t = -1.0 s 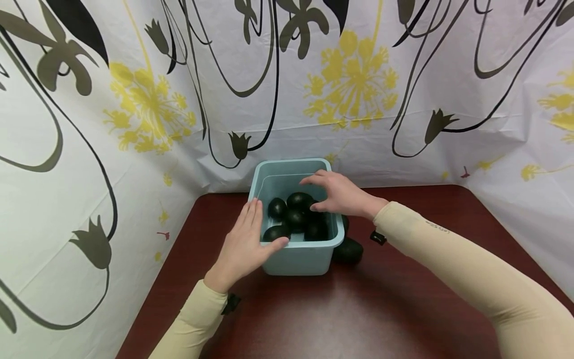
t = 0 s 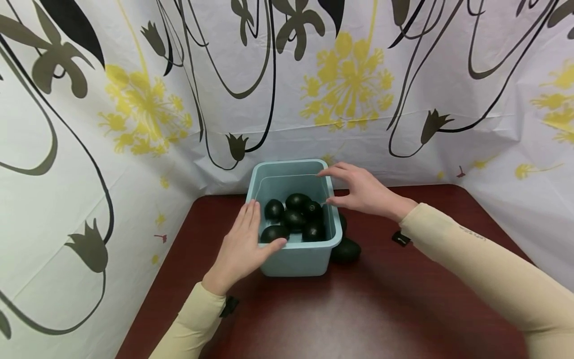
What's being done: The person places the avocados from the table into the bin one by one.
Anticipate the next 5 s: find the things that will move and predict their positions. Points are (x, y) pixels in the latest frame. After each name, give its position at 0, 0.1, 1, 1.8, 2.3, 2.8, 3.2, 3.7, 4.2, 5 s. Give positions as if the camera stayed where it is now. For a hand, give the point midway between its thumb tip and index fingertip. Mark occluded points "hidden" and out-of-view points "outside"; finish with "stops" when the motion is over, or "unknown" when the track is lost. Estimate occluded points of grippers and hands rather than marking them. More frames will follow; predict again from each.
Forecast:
dark green avocado: (345, 251) (345, 251) (345, 251) (345, 251) (345, 251) (346, 250) (345, 249) (347, 248) (352, 238) (358, 222)
right hand: (327, 190) (331, 190) (349, 205) (349, 224) (350, 237) (349, 246) (348, 248) (350, 247) (354, 241) (362, 223)

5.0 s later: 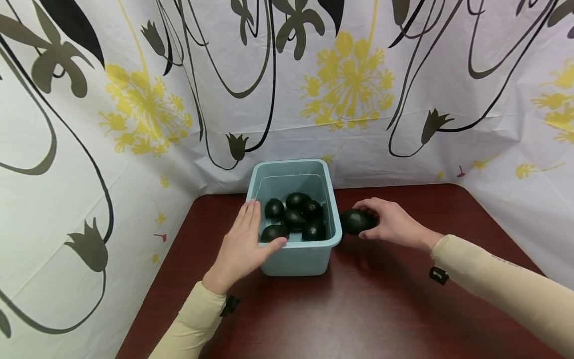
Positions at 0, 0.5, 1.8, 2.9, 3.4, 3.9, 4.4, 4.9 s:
dark green avocado: (358, 221) (360, 210) (344, 183) (312, 198) (303, 206) (299, 214) (293, 217) (293, 217)
right hand: (362, 223) (364, 212) (349, 184) (316, 198) (310, 207) (304, 214) (305, 209) (314, 199)

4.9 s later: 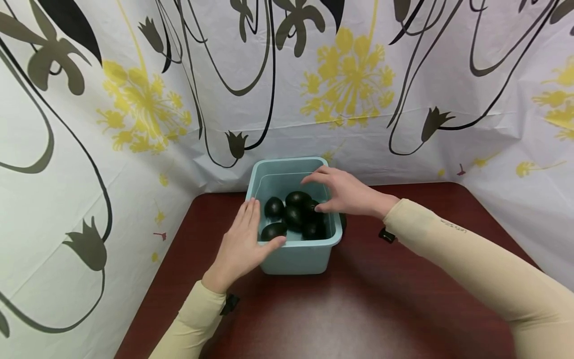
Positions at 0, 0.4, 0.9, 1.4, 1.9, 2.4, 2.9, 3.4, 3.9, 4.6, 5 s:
dark green avocado: (343, 223) (343, 223) (343, 223) (343, 223) (343, 223) (343, 223) (345, 227) (345, 232) (346, 231) (356, 219) (359, 208)
right hand: (314, 197) (327, 190) (345, 184) (354, 196) (351, 209) (346, 219) (344, 227) (344, 231) (350, 231) (362, 218) (367, 208)

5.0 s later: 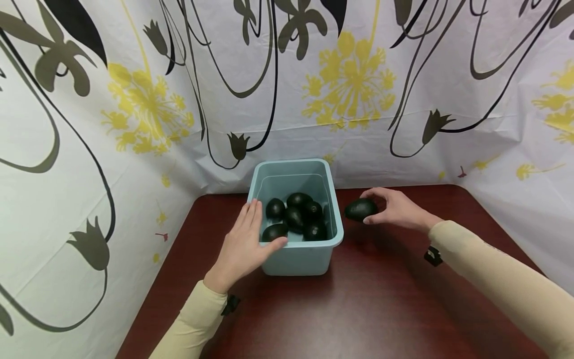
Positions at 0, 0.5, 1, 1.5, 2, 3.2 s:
dark green avocado: (361, 209) (365, 199) (362, 187) (352, 181) (338, 180) (303, 204)
right hand: (368, 209) (372, 199) (370, 188) (359, 180) (345, 180) (308, 203)

